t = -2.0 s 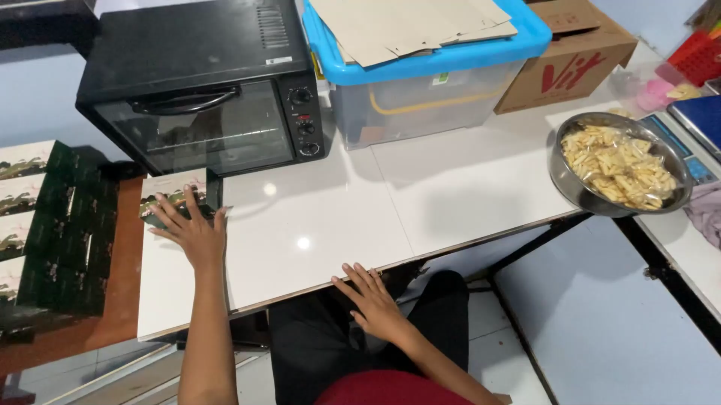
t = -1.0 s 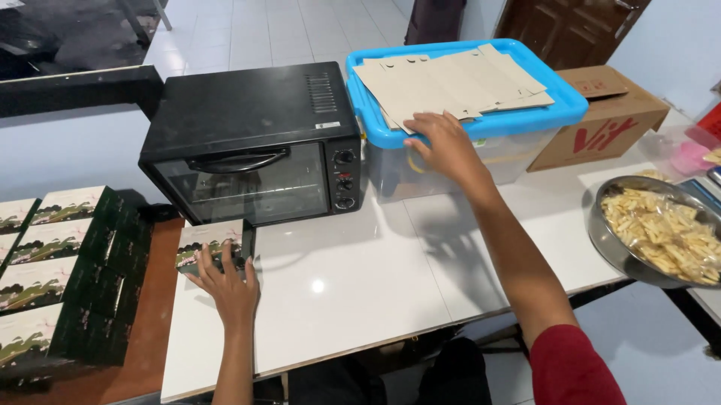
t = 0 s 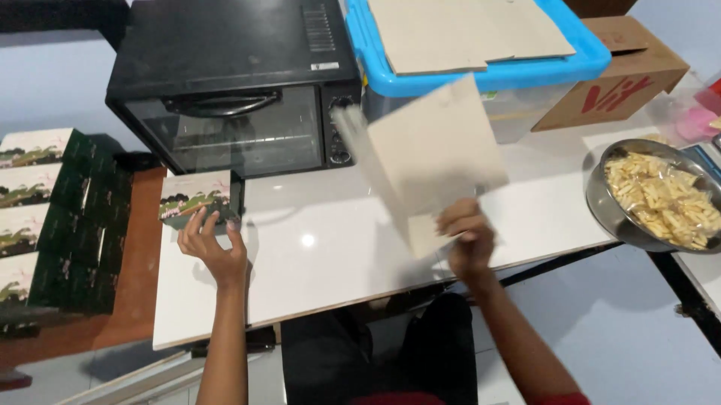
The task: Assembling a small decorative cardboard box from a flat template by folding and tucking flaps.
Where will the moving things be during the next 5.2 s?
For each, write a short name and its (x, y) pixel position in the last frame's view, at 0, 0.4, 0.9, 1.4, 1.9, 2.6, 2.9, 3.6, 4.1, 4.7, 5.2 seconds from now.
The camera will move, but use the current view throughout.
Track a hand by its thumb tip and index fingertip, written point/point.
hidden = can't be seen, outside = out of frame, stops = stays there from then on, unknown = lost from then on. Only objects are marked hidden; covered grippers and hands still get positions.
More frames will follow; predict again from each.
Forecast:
green printed cardboard box template with beige inside: (426, 163) (396, 247) (373, 256) (373, 262) (364, 255) (363, 242) (365, 240) (363, 241) (365, 236) (364, 241) (368, 247)
left hand: (230, 224)/(218, 214) (357, 248)/(357, 228) (350, 275)/(329, 251) (330, 341)/(340, 317) (322, 333)/(337, 310) (339, 283)/(328, 260) (340, 283)/(326, 261) (391, 289)/(371, 259) (371, 298)/(350, 263) (336, 308)/(362, 276) (341, 299)/(342, 295)
right hand: (475, 236)/(449, 238) (400, 334)/(406, 294) (402, 327)/(392, 283) (427, 290)/(420, 273) (429, 304)/(415, 265) (420, 264)/(423, 240) (359, 308)/(355, 282) (397, 303)/(391, 267) (393, 303)/(393, 265) (403, 302)/(389, 282) (432, 283)/(433, 282)

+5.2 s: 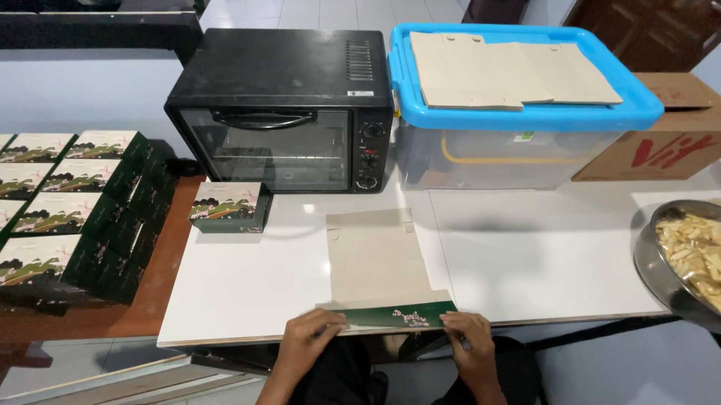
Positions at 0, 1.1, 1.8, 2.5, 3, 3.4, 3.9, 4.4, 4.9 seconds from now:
green printed cardboard box template with beige inside: (380, 278) (382, 267) (382, 271) (382, 271) (383, 270) (381, 270) (394, 289) (390, 293) (383, 307)
left hand: (344, 328)/(346, 324) (357, 281)/(346, 261) (384, 285)/(361, 261) (365, 307)/(343, 255) (360, 302)/(342, 257) (370, 242)/(373, 224) (364, 240)/(371, 212) (361, 232)/(367, 210) (361, 233)/(365, 224)
right hand: (445, 329)/(446, 327) (377, 293)/(376, 269) (404, 298)/(408, 271) (378, 303)/(393, 264) (395, 308)/(407, 263) (396, 316)/(394, 255) (410, 374)/(406, 321) (423, 382)/(432, 366) (392, 252)/(399, 226)

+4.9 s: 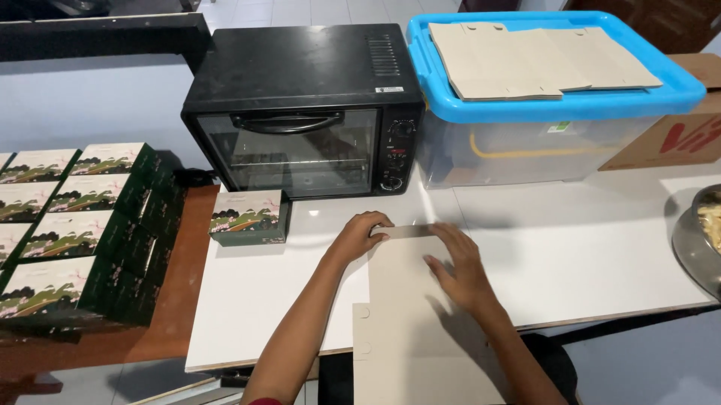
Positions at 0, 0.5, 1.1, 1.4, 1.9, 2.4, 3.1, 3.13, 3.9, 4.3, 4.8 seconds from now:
green printed cardboard box template with beige inside: (419, 315) (417, 310) (417, 309) (416, 307) (426, 310) (429, 281) (439, 288) (439, 289) (439, 291) (441, 292) (444, 306)
left hand: (387, 237)/(391, 227) (390, 236)/(388, 233) (388, 235)/(391, 226) (384, 232)/(385, 226) (392, 243)/(381, 229) (393, 239)/(399, 227) (419, 266)/(419, 233) (419, 266)/(419, 232) (419, 260)/(411, 232) (447, 249)/(457, 226) (458, 286)/(452, 243)
right hand: (426, 256)/(431, 228) (386, 256)/(390, 231) (403, 256)/(416, 230) (387, 253)/(387, 229) (415, 236)/(418, 228) (449, 234)/(443, 234) (437, 251)/(422, 251) (430, 252)/(420, 245) (427, 268)/(427, 242) (427, 298)/(439, 266) (442, 312)/(434, 285)

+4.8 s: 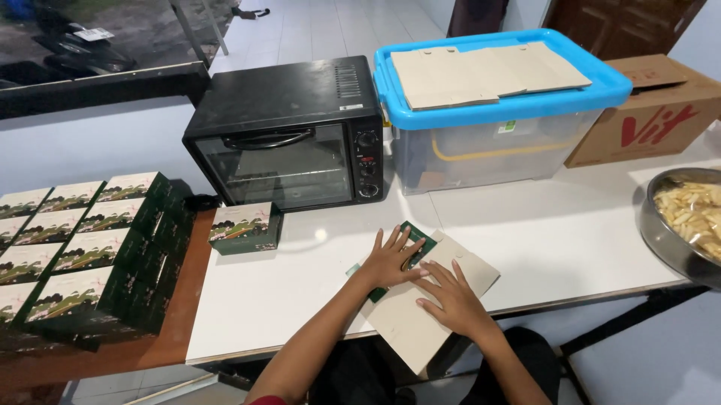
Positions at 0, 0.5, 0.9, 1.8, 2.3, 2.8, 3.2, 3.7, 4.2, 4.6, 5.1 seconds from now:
green printed cardboard box template with beige inside: (419, 295) (422, 286) (423, 276) (456, 273) stops
left hand: (427, 274)/(425, 238) (367, 270)/(374, 225) (370, 287)/(371, 261) (374, 260)/(369, 245) (372, 262)/(374, 260) (369, 258)/(368, 241) (376, 264)/(379, 238) (383, 258)/(381, 240) (374, 258)/(383, 230) (389, 276)/(393, 262) (385, 285)/(380, 264)
right hand: (418, 301)/(410, 277) (441, 299)/(437, 280) (459, 273)/(459, 259) (372, 304)/(369, 281) (376, 304)/(372, 285) (373, 303)/(372, 276) (373, 305)/(372, 278) (374, 304)/(373, 278) (379, 293)/(385, 267) (389, 280)/(393, 262) (379, 282)/(384, 261)

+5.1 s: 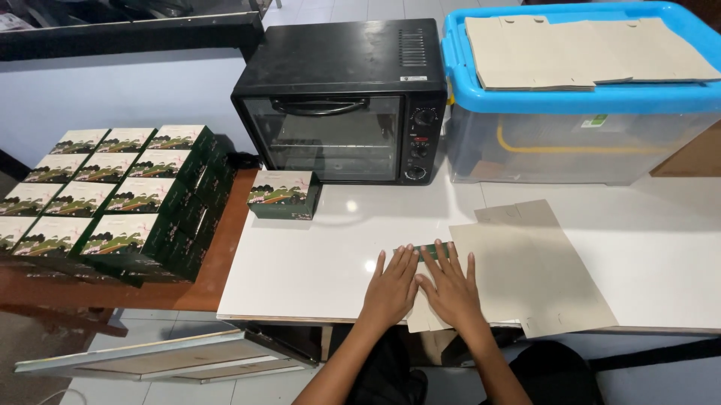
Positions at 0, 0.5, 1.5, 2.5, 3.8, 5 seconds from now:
left hand: (420, 276)/(417, 253) (419, 277)/(417, 252) (456, 275)/(445, 254) (464, 272)/(453, 248) (465, 275)/(464, 257) (469, 273)/(470, 254)
right hand: (415, 272)/(422, 249) (411, 272)/(419, 251) (455, 242)/(462, 225) (462, 249)/(465, 245) (491, 251)/(500, 215) (472, 267)/(475, 248)

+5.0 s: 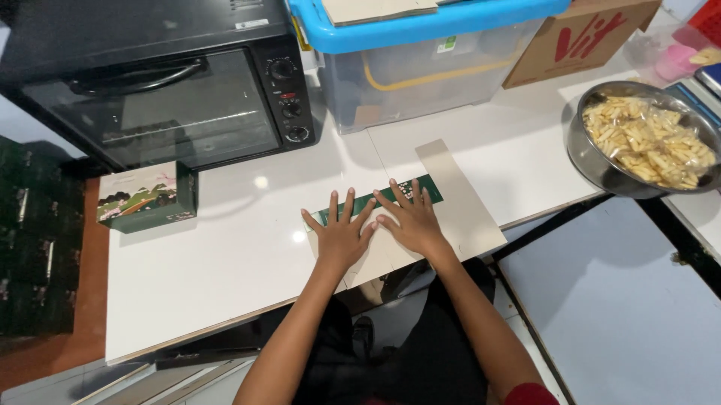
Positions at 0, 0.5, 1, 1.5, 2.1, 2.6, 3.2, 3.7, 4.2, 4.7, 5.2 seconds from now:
green printed cardboard box template with beige inside: (406, 225) (397, 229) (397, 229) (402, 228) (401, 227) (401, 228) (400, 228) (387, 243) (372, 255) (356, 245) (353, 245)
right hand: (376, 216)/(376, 196) (395, 184)/(417, 143) (414, 182)/(424, 151) (405, 192)/(414, 170) (390, 207)/(386, 191) (391, 203)/(385, 187) (400, 178)/(412, 160) (405, 231)/(412, 204) (456, 301)/(431, 251) (429, 238)/(443, 203) (424, 229)/(414, 209)

